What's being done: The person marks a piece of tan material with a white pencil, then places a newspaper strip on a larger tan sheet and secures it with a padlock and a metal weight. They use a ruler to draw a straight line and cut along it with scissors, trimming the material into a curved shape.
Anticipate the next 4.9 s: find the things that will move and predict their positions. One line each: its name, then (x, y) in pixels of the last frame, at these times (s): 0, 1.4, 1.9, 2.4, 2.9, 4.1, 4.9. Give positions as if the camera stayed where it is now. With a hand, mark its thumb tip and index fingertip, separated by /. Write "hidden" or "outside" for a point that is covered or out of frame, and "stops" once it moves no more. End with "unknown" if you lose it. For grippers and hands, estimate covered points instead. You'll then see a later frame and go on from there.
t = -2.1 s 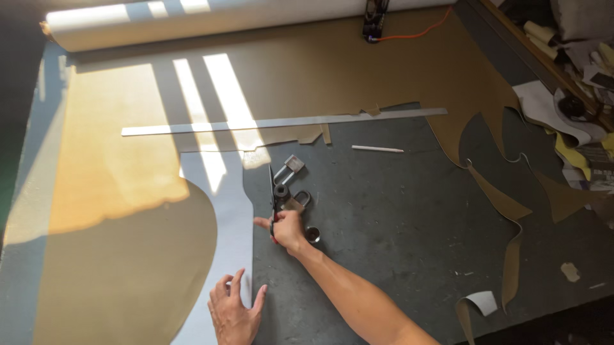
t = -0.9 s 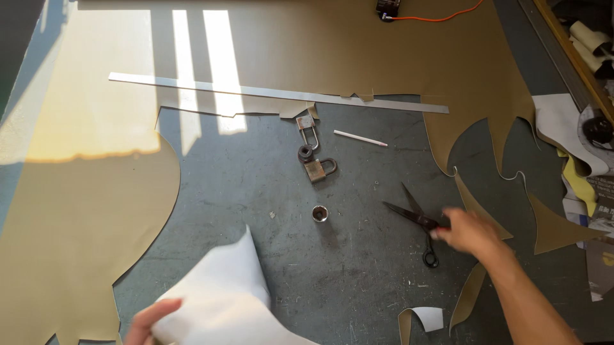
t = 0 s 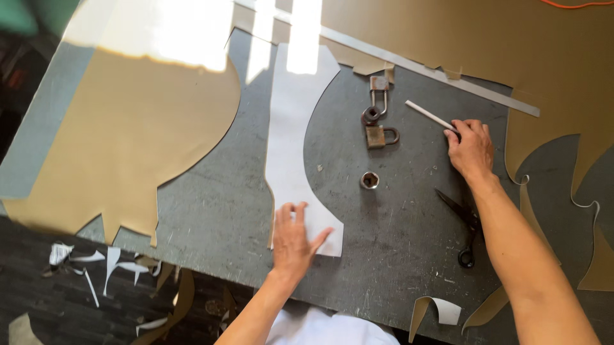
white pencil: (432, 117) (319, 232) (313, 247) (327, 241) (340, 248) (342, 231) (437, 287)
curved tan cutout with white back: (290, 153) (287, 176) (287, 172) (286, 175) (287, 177) (301, 173) (303, 169)
left hand: (327, 232)/(302, 206) (289, 244)/(284, 212) (292, 244)/(285, 209) (290, 248)/(284, 211) (288, 243)/(283, 205) (299, 236)/(291, 202) (311, 170)/(309, 169)
right hand: (448, 132)/(454, 126) (321, 241)/(313, 222) (305, 242)/(302, 231) (319, 236)/(315, 231) (325, 239)/(324, 236) (329, 225)/(330, 223) (421, 260)/(406, 254)

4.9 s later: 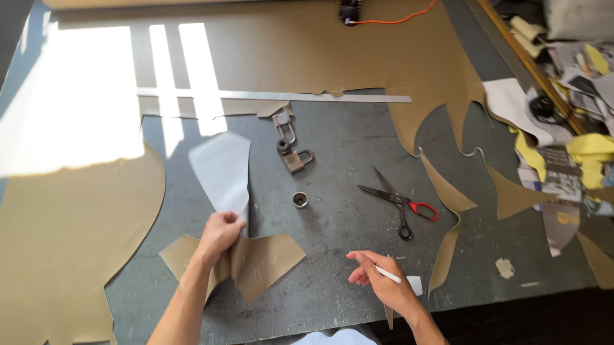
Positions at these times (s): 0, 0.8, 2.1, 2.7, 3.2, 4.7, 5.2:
white pencil: (386, 273) (386, 308) (486, 257) (462, 165) (433, 171) stops
curved tan cutout with white back: (233, 225) (333, 290) hidden hidden hidden hidden hidden
notched tan panel with white back: (518, 110) (518, 110) (518, 110) (518, 110) (502, 99) (350, 261) (252, 267)
left hand: (241, 223)/(240, 223) (321, 278)/(343, 271) (238, 246)/(248, 234) (299, 286)/(277, 257) (305, 286)/(279, 265) outside (196, 338)/(190, 340)
right hand: (359, 257)/(348, 258) (362, 300)/(373, 283) (474, 264)/(479, 241) (461, 172)/(450, 155) (521, 128)/(527, 124) (365, 238)/(357, 218) (328, 237)/(322, 231)

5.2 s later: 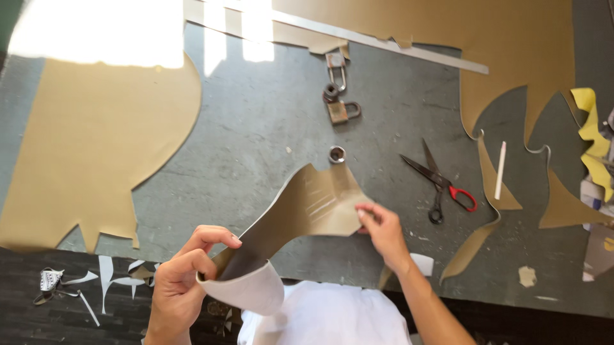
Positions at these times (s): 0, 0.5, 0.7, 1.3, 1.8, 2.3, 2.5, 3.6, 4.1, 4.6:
notched tan panel with white back: (278, 230) (302, 212) (310, 218) (331, 203) (462, 181) outside stops
narrow crumpled newspaper strip: hidden hidden hidden hidden hidden hidden hidden hidden outside (603, 177)
left hand: (214, 285)/(207, 286) (254, 231)/(261, 228) (236, 210)/(235, 211) (213, 212)/(204, 199) (359, 184)/(366, 171) (345, 135)/(339, 131) (340, 138)/(334, 134) unknown
right hand: (361, 215)/(356, 207) (341, 235)/(340, 219) (406, 250)/(405, 237) (401, 221)/(410, 208) (431, 181)/(430, 154) (577, 95)/(575, 94) (591, 165)/(603, 158) outside outside (579, 174)/(589, 172)

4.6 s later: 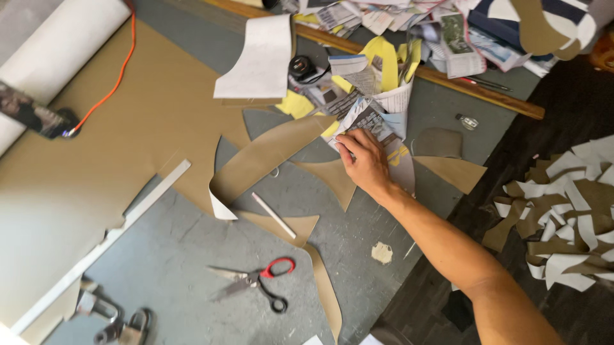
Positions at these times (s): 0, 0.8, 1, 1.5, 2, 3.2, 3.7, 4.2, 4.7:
narrow crumpled newspaper strip: (350, 123) (309, 217) (324, 216) (355, 108) (363, 104) hidden hidden hidden hidden
blue newspaper pattern piece: (391, 107) (398, 70) stops
red-edged newspaper patterns with green photo: (459, 43) (459, 43) (459, 43) (459, 43) outside (381, 127) (339, 173) (326, 184) (320, 187)
short newspaper strip with pink lines: hidden hidden hidden hidden hidden hidden hidden outside (441, 6)
left hand: (249, 330)/(247, 322) (298, 304)/(296, 288) (316, 248)/(310, 234) (325, 125)/(312, 117) (358, 132)/(350, 128) (422, 199)/(426, 206) (381, 219)/(388, 225) (357, 220)/(359, 226) (341, 226)/(340, 229)
right hand: (339, 146)/(339, 139) (318, 221)/(314, 221) (336, 220)/(329, 220) (408, 70)/(405, 63) (437, 39)/(434, 24) (358, 128)/(355, 131) (394, 22)/(392, 14) (431, 14)/(435, 5) (431, 18)/(433, 12)

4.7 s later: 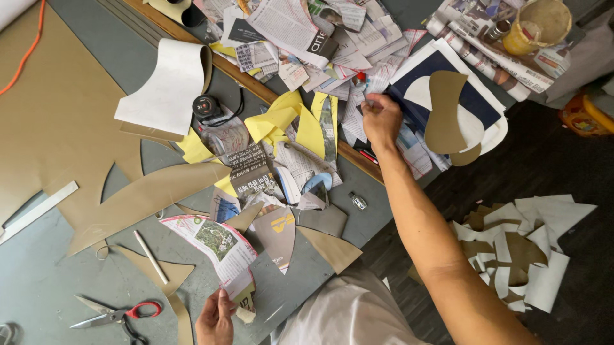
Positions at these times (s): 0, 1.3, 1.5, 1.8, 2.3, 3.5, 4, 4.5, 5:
red-edged newspaper patterns with green photo: (219, 245) (231, 234) (232, 232) (228, 245) (241, 254) (253, 253) (256, 247) (247, 242) (263, 252)
short newspaper strip with pink lines: (376, 94) (275, 215) (270, 229) hidden hidden hidden hidden hidden hidden
curved grey newspaper piece: hidden (360, 66) (360, 66) (360, 66) (314, 120) (294, 264) (301, 259) hidden hidden
leaf-shaped newspaper piece: (353, 117) (353, 117) (353, 117) (353, 117) hidden (363, 109) (352, 171) (296, 235) (290, 258)
left hand: (223, 294)/(228, 291) (281, 237)/(279, 231) (276, 243)/(276, 236) (249, 259)/(251, 254) (252, 279)/(258, 275) (293, 274)/(291, 260) (297, 267)/(294, 253) (279, 261)/(290, 246) (289, 264)/(288, 254)
right hand: (363, 103)/(367, 97) (300, 265)/(291, 261) (312, 262)/(301, 255) (379, 68)/(392, 48) (318, 130)/(327, 93) (353, 119)/(354, 111) (337, 221)/(331, 211) (324, 288)/(314, 287) (350, 93)/(367, 64)

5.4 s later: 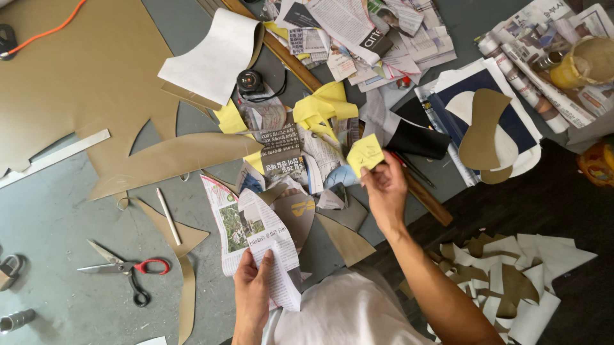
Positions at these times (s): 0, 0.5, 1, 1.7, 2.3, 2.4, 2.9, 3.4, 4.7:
red-edged newspaper patterns with green photo: (249, 230) (242, 240) (240, 245) (244, 270) (196, 282) (187, 277) outside outside hidden
long newspaper strip with colorful picture: (379, 117) (342, 160) (281, 219) (232, 209) (246, 190) (249, 180) (157, 287) outside outside
left hand: (269, 253)/(269, 242) (267, 257)/(268, 246) (247, 268)/(238, 249) (249, 294)/(231, 274) (181, 298)/(147, 278) (187, 297)/(150, 276) (173, 330)/(168, 303) outside outside
right hand: (362, 171)/(378, 150) (338, 217)/(341, 185) (291, 301)/(256, 289) (201, 179)/(211, 186) (214, 157)/(216, 160) (215, 152)/(220, 150) (150, 295)/(158, 295) outside outside

